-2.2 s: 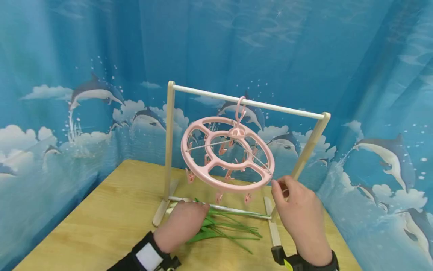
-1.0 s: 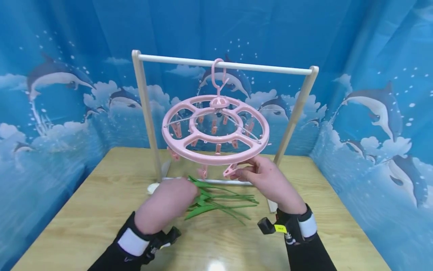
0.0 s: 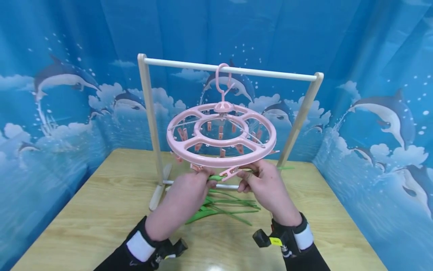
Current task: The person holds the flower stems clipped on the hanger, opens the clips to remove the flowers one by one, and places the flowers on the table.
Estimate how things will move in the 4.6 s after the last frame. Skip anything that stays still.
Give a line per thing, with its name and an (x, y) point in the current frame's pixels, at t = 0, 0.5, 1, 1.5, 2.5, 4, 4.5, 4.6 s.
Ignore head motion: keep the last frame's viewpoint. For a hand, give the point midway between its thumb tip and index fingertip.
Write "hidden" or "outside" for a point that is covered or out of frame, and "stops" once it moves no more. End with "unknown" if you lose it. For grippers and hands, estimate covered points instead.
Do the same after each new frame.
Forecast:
pink round clip hanger: (221, 132) (222, 134) (219, 129) (217, 130) (206, 128) (205, 130) stops
white artificial tulip: (222, 178) (225, 180) (234, 186) (238, 180) (246, 164) (244, 173) stops
white artificial tulip: hidden hidden hidden (202, 200) (211, 207) (219, 194) (228, 178) (228, 178)
left hand: (215, 179) (220, 185) (230, 191) unknown
right hand: (237, 165) (237, 168) (239, 187) (206, 178) (229, 161) (228, 165) (236, 168) (235, 170)

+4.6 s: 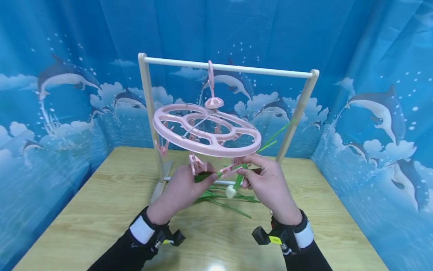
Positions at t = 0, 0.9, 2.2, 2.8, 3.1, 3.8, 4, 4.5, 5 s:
pink round clip hanger: (207, 129) (200, 127) (201, 126) (204, 125) (198, 122) (206, 126) stops
white artificial tulip: (244, 168) (244, 168) (244, 168) (235, 134) (223, 134) (230, 155) stops
white artificial tulip: (227, 172) (224, 174) (230, 161) (241, 156) (228, 153) (244, 159) stops
blue artificial tulip: (207, 194) (207, 194) (207, 194) (207, 194) (207, 194) (207, 194) (207, 194) (212, 198) (215, 210)
left hand: (218, 178) (219, 177) (202, 173) (185, 145) (188, 147) (210, 200) (208, 206) (204, 193) (212, 194)
right hand: (234, 166) (231, 166) (228, 160) (228, 167) (223, 160) (237, 156) (238, 156) (236, 153) (239, 153)

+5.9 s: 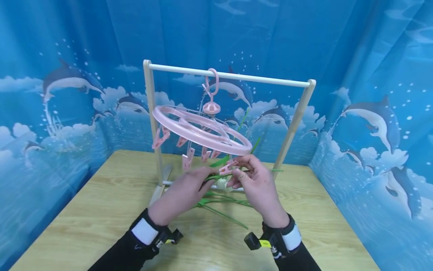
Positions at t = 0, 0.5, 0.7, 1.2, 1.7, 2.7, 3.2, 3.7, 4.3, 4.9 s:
pink round clip hanger: (203, 130) (205, 132) (205, 131) (203, 130) (205, 131) (216, 135) (221, 134) (220, 134) (226, 137) (214, 132)
white artificial tulip: (246, 159) (246, 159) (246, 159) (246, 159) (234, 157) hidden hidden hidden (223, 139) (228, 143)
blue artificial tulip: (222, 175) (223, 175) (224, 174) (229, 174) (219, 176) (236, 176) (245, 173) (249, 165) (247, 148) (244, 150)
left hand: (217, 178) (215, 178) (216, 178) (212, 191) (179, 140) (204, 159) (192, 148) (200, 152) (212, 163) (190, 145)
right hand: (232, 165) (229, 170) (229, 169) (233, 165) (231, 164) (240, 159) (250, 157) (246, 166) (213, 170) (228, 165)

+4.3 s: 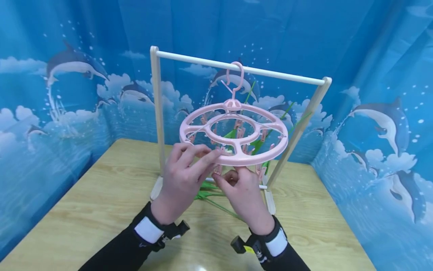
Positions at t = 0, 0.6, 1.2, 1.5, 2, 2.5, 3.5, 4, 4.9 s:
pink round clip hanger: (233, 132) (221, 126) (227, 127) (225, 127) stops
white artificial tulip: (233, 132) (238, 137) (235, 143) stops
blue artificial tulip: (260, 143) (256, 145) (255, 153) stops
yellow artificial tulip: (210, 189) (210, 189) (210, 190) (210, 191) (212, 189) (220, 189) (230, 172) (229, 169) (235, 168)
left hand: (218, 158) (197, 138) unknown
right hand: (219, 164) (233, 160) (244, 157) (245, 156) (247, 153) (245, 154) (245, 162) (239, 164) (243, 161)

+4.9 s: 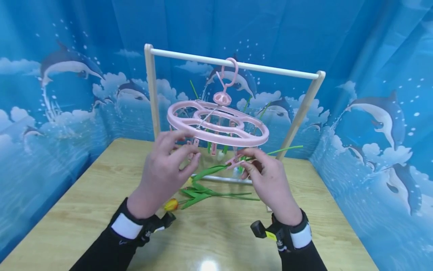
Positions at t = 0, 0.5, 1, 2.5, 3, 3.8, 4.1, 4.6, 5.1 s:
white artificial tulip: (206, 128) (199, 128) (194, 128) (188, 133) stops
white artificial tulip: (230, 138) (225, 135) (220, 134) (214, 138) stops
blue artificial tulip: (248, 150) (246, 148) (243, 143) (236, 138) stops
yellow artificial tulip: (231, 165) (244, 158) (247, 162) (258, 155) stops
pink artificial tulip: (214, 193) (214, 193) (214, 193) (212, 193) (207, 192) (224, 167) stops
left hand: (199, 153) (198, 148) (197, 148) (205, 189) (195, 191) (212, 170) (212, 170) (212, 169) (202, 155)
right hand: (239, 158) (251, 154) (246, 150) (239, 152) (240, 151) (239, 159) (236, 163) (234, 165) (232, 162)

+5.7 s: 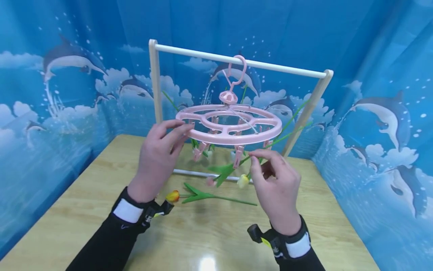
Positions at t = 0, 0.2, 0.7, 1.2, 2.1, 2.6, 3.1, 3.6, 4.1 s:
white artificial tulip: (189, 131) (187, 131) (180, 131) (175, 137) (189, 139) stops
white artificial tulip: (213, 137) (204, 137) (200, 134) (195, 135) (207, 134) stops
blue artificial tulip: (237, 137) (232, 137) (229, 140) (225, 143) hidden hidden hidden hidden hidden
yellow artificial tulip: (263, 153) (266, 152) (268, 137) (262, 139) (274, 137) stops
pink artificial tulip: (237, 163) (248, 167) (252, 165) (259, 162) stops
orange artificial tulip: (208, 196) (208, 196) (208, 196) (208, 196) (213, 200) (214, 201) (229, 199) (230, 169) (229, 166)
left hand: (190, 133) (198, 137) (192, 132) (198, 139) unknown
right hand: (248, 157) (239, 159) (247, 151) (238, 157) (232, 161) (234, 158) (232, 160) (236, 159) (235, 165)

